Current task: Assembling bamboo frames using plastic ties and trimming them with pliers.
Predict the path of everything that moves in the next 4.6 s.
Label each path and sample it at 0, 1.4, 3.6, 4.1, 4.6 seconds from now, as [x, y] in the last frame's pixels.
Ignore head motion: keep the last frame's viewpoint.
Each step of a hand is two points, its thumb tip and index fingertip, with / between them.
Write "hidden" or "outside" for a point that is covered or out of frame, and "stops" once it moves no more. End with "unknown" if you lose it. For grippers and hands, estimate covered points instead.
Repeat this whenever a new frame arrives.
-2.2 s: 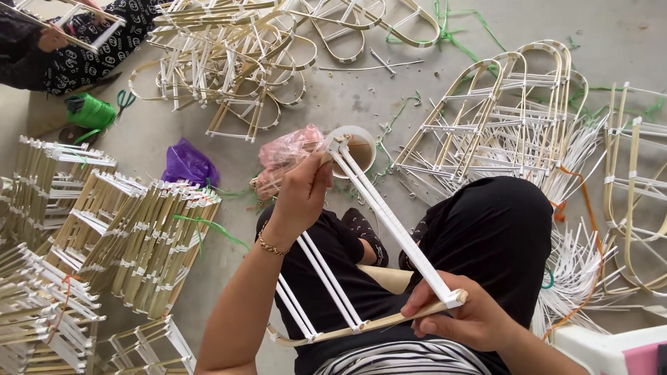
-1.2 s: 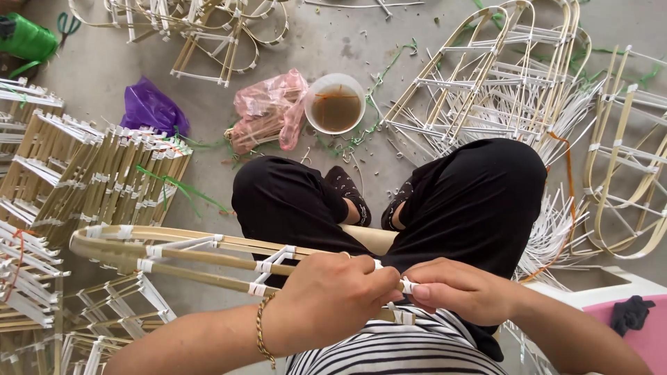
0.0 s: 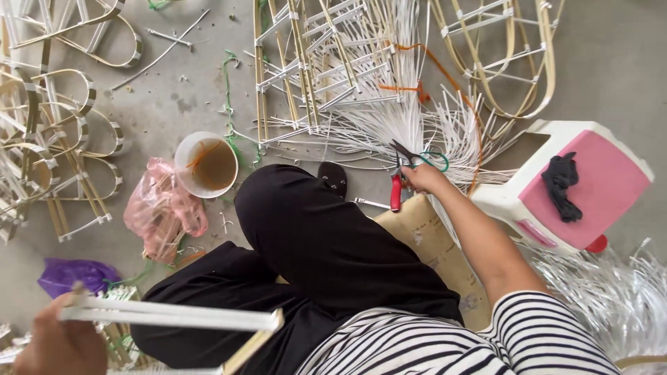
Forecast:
U-shaped bamboo frame pair with white crossbars: [167, 349] [204, 312] hidden hidden hidden
red-handled cutting pliers: [396, 187] [367, 169] hidden outside [319, 326]
left hand: [80, 323]/[79, 310] [208, 293]/[221, 289] unknown
right hand: [401, 170]/[410, 179] [369, 189]/[383, 200] [410, 216]/[414, 191] [368, 243]/[365, 218] [341, 218]/[330, 208]

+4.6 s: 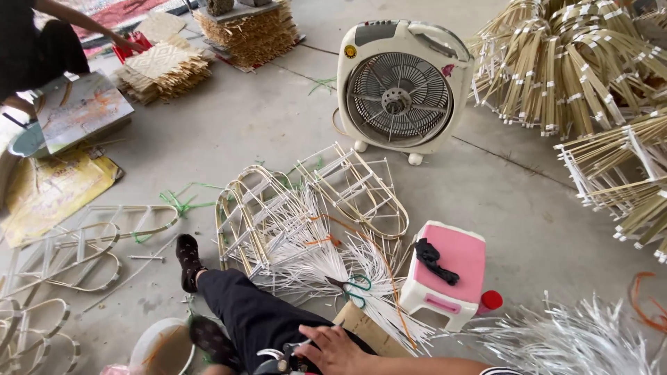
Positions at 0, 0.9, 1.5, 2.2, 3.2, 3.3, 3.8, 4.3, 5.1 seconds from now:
red-handled cutting pliers: [286, 360] [335, 354] outside outside [290, 318] [287, 324] outside [339, 373] [339, 373]
left hand: [194, 356]/[209, 351] outside outside outside outside outside outside outside outside
right hand: [312, 359]/[301, 352] outside/[324, 367] outside/[293, 374] outside [283, 369]/[270, 346] [287, 371]/[267, 341] outside/[328, 364] outside outside

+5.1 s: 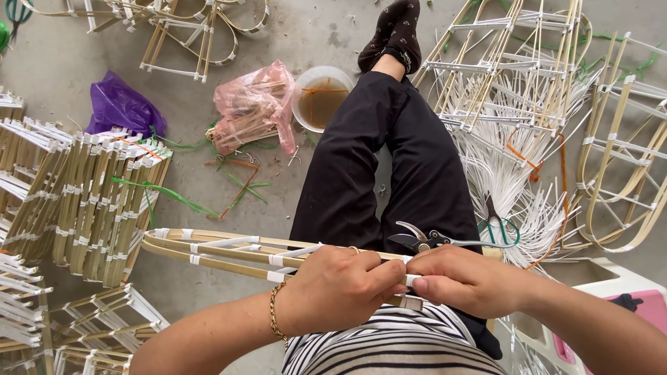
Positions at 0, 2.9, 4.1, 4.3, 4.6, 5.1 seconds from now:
U-shaped bamboo frame pair with white crossbars: [281, 262] [369, 187] [396, 208] [369, 197] [349, 263] [289, 264]
left hand: [402, 291]/[389, 281] [321, 145]/[315, 94] unknown
right hand: [415, 283]/[436, 293] [411, 225]/[413, 201] [390, 221]/[397, 200] [396, 229]/[398, 208] [468, 236]/[488, 185] [457, 280]/[457, 221]

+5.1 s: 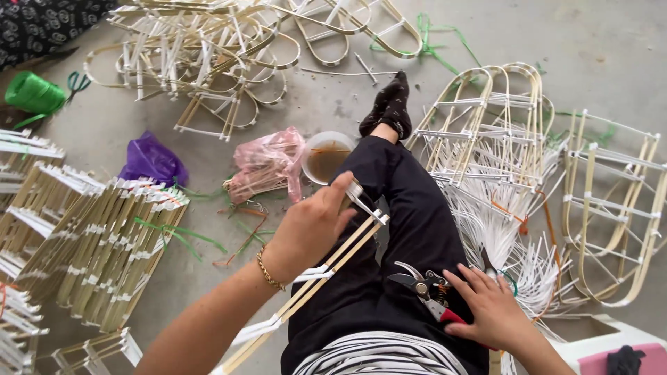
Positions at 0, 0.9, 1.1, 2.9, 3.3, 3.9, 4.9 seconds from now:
U-shaped bamboo frame pair with white crossbars: [292, 286] [326, 321] [319, 326] [370, 102] [431, 168] [480, 220] [485, 207]
red-handled cutting pliers: [432, 300] [434, 277] [429, 280] [496, 253] hidden hidden hidden
black cloth: [624, 361] [624, 361] [624, 361] [624, 361] [624, 361] [624, 361] [524, 305]
left hand: [352, 213]/[349, 172] [353, 217]/[363, 210] [371, 249]/[381, 241] [346, 97]/[358, 67] unknown
right hand: [447, 327]/[444, 268] [441, 320]/[426, 265] [434, 322]/[418, 257] [475, 266]/[489, 258] [444, 248]/[460, 230] [467, 240]/[454, 226] [519, 307]/[531, 293]

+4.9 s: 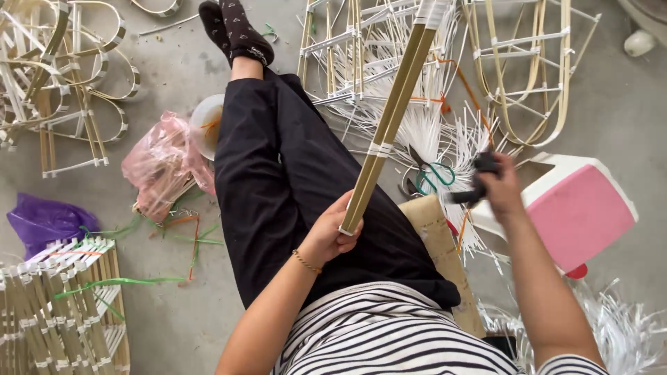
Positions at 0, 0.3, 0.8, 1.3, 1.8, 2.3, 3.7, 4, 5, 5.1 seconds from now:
U-shaped bamboo frame pair with white crossbars: [401, 99] [423, 80] [411, 73] [398, 68] [342, 108] [326, 138] [303, 253] [310, 254] [346, 231] [352, 228]
black cloth: [479, 177] [378, 187] [369, 177] [390, 148] [305, 166] [315, 172] [283, 204] [295, 180] [337, 124] [341, 118]
left hand: [359, 213]/[368, 190] [364, 215]/[371, 193] [365, 215]/[372, 193] [349, 218]/[359, 196] [319, 211]/[331, 217] [320, 225]/[328, 229] [317, 218]/[326, 226] [310, 217]/[318, 217] [315, 199]/[322, 219] [314, 202]/[322, 222]
right hand: [480, 176]/[489, 157] [381, 181]/[378, 162] [363, 179]/[375, 157] [382, 135]/[379, 119] [317, 167]/[319, 154] [322, 169]/[324, 147] [310, 190]/[305, 172] [315, 177]/[309, 170] [331, 138]/[327, 136] [332, 129]/[330, 129]

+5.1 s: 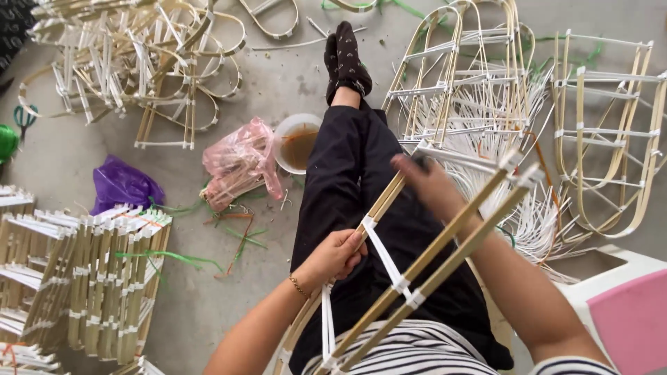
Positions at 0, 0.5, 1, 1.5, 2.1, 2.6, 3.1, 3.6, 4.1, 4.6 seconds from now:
U-shaped bamboo frame pair with white crossbars: [391, 266] [385, 216] [400, 154] [431, 160] [399, 113] [464, 111] [435, 110] [391, 116] [414, 102] [369, 154]
black cloth: [419, 164] [407, 166] [388, 208] [403, 160] [379, 230] [391, 176] [398, 211] [580, 276] [519, 264] [519, 264]
left hand: [360, 232]/[362, 253] [353, 222]/[367, 237] [357, 241]/[370, 243] [363, 248]/[373, 248] [371, 243]/[377, 227] [371, 239]/[379, 221] [379, 240]/[387, 221] [361, 216]/[366, 200] [334, 219]/[323, 202] [335, 203]/[336, 204]
right hand: [394, 170]/[390, 170] [390, 171]/[389, 171] [380, 199]/[378, 186] [396, 164]/[403, 180] [374, 224]/[374, 197] [379, 201]/[395, 172] [380, 207]/[389, 178] [549, 265]/[571, 259] [399, 209]/[404, 176] [368, 247]/[369, 219]

